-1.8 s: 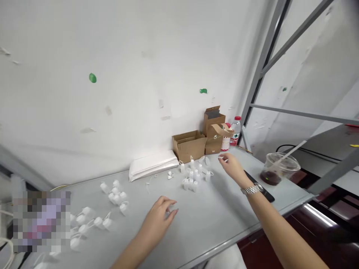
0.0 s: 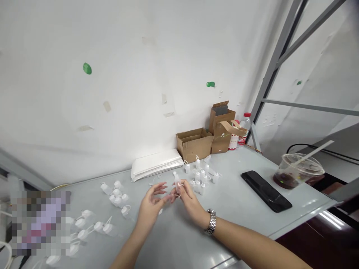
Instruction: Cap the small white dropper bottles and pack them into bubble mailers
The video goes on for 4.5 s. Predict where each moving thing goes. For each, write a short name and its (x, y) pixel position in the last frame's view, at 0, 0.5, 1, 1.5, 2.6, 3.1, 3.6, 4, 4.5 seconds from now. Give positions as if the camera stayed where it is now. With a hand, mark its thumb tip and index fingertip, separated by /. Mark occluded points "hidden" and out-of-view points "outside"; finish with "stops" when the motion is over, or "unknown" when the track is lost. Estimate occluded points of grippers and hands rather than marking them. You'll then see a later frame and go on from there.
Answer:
small translucent dropper bottle: (178, 184) (179, 182) (168, 195) stops
thin white plastic cap strap: (176, 179) (175, 182) (161, 179) (168, 188) (169, 185) (168, 187) (166, 189) (153, 185) (154, 186)
left hand: (170, 195)/(166, 186) (169, 194)/(169, 193) (161, 188)/(165, 185) (163, 189)/(169, 189) (164, 189)/(170, 186) (165, 189)/(174, 199) (163, 188)/(174, 193) (161, 186)/(170, 187) (164, 188)/(171, 188)
right hand: (179, 184)/(175, 188) (180, 184)/(177, 183) (168, 199)/(166, 197) (167, 196)/(167, 205) (167, 196)/(167, 199) (167, 197)/(170, 206) (167, 196)/(168, 201) (166, 201)/(163, 203) (167, 199)/(165, 202)

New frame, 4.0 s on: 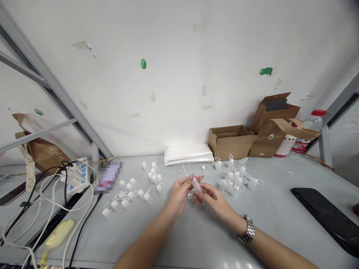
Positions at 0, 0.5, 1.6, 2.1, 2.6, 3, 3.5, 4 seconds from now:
small translucent dropper bottle: (197, 186) (198, 186) (201, 185) (202, 187) (199, 184) (210, 173) (203, 179) (200, 184)
small white bottle cap: (190, 196) (190, 196) (190, 196) hidden hidden hidden (190, 176) (191, 178)
thin white plastic cap strap: (186, 172) (187, 173) (186, 174) (186, 175) (188, 171) (201, 165) (197, 167) (194, 170)
left hand: (193, 175)/(201, 178) (196, 177)/(202, 180) (196, 179)/(202, 179) (198, 181)/(203, 180) (194, 176)/(202, 176) (197, 187)/(190, 190) (189, 174)/(190, 176) (189, 175)/(191, 176)
right hand: (197, 190)/(193, 191) (199, 189)/(195, 190) (199, 188)/(198, 189) (201, 189)/(198, 189) (199, 187)/(197, 192) (213, 176)/(206, 177) (204, 184)/(203, 180) (202, 189)/(199, 183)

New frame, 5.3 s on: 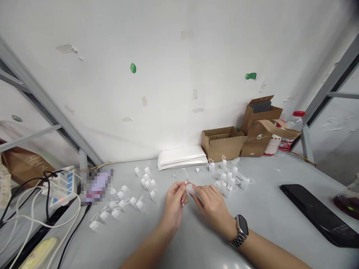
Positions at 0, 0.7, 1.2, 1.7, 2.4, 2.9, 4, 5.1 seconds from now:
small white bottle cap: (186, 184) hidden hidden (177, 187) (185, 187) (188, 187) stops
thin white plastic cap strap: (186, 175) (188, 177) (190, 174) (195, 175) (190, 181) (190, 182) (182, 191) (186, 184)
left hand: (186, 182)/(189, 185) (184, 181)/(188, 180) (189, 185)/(191, 190) (179, 176)/(185, 180) (184, 180)/(187, 175) (186, 182)/(189, 181) (187, 181)/(190, 178) (188, 182)/(192, 181)
right hand: (195, 194)/(191, 188) (199, 190)/(194, 185) (198, 194)/(194, 187) (195, 193)/(194, 187) (193, 198)/(191, 193) (193, 196)/(192, 192) (191, 193)/(189, 197) (192, 193)/(192, 193)

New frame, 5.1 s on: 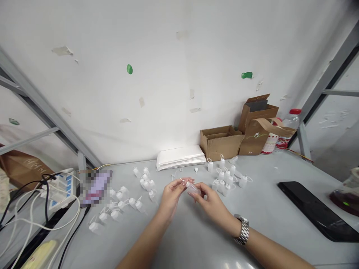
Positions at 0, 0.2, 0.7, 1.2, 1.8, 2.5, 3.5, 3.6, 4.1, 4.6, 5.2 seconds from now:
small translucent dropper bottle: (192, 189) (192, 190) (197, 179) (192, 191) (191, 191) (191, 191) (193, 187) (193, 189) (195, 185) (195, 184) (201, 197)
small white bottle cap: (187, 184) (186, 186) (173, 184) (177, 188) (177, 189) (176, 187) (175, 187) (173, 186) hidden hidden hidden
thin white plastic cap strap: (184, 184) hidden hidden hidden hidden (185, 196) (186, 183) (184, 181) (180, 173) (184, 170) (196, 182)
left hand: (186, 181)/(190, 180) (187, 183)/(189, 182) (175, 177)/(176, 176) (187, 182)/(190, 185) (187, 181)/(191, 181) (185, 180)/(190, 181) (187, 182)/(187, 189) (185, 179)/(185, 187) (184, 184)/(182, 177) (189, 176)/(188, 170) (195, 182)/(197, 181)
right hand: (191, 192)/(191, 192) (193, 194)/(193, 193) (198, 182)/(193, 188) (191, 190)/(188, 197) (192, 192)/(192, 201) (199, 193)/(189, 193) (194, 191)/(192, 188) (194, 191)/(193, 195) (194, 186)/(196, 192) (195, 187)/(194, 189) (199, 196)/(203, 208)

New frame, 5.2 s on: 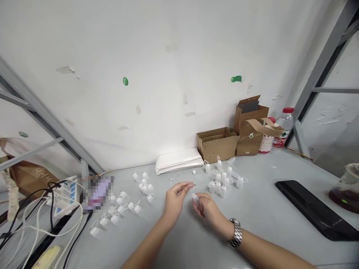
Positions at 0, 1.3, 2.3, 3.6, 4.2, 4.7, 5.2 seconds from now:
small translucent dropper bottle: (196, 200) (189, 194) (186, 194) stops
thin white plastic cap strap: (191, 185) hidden (183, 189) (186, 202) (186, 194) (192, 201) (192, 195)
left hand: (190, 185)/(192, 184) (183, 187)/(187, 184) (183, 184)/(190, 185) (183, 185)/(189, 186) (183, 186)/(190, 185) (184, 187)/(191, 187) (180, 184)/(190, 184)
right hand: (194, 199)/(198, 210) (190, 199)/(188, 192) (189, 192)/(187, 202) (186, 192)/(189, 202) (188, 190)/(191, 204) stops

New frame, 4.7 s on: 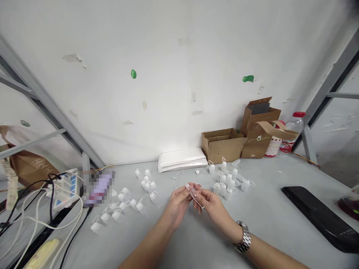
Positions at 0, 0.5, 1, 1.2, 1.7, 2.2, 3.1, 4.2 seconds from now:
small white bottle cap: (188, 187) (188, 187) (188, 188) (188, 188) (189, 189) (188, 187) (194, 191) (189, 188)
thin white plastic cap strap: (198, 202) (198, 195) (190, 201) (190, 195) (195, 201) (197, 191) (196, 194) (195, 195)
left hand: (190, 187)/(197, 187) (185, 183)/(195, 184) (187, 184)/(194, 185) (188, 185)/(195, 182) (190, 187)/(194, 188) (187, 184)/(196, 189) (191, 192)/(196, 199) (186, 182)/(194, 186)

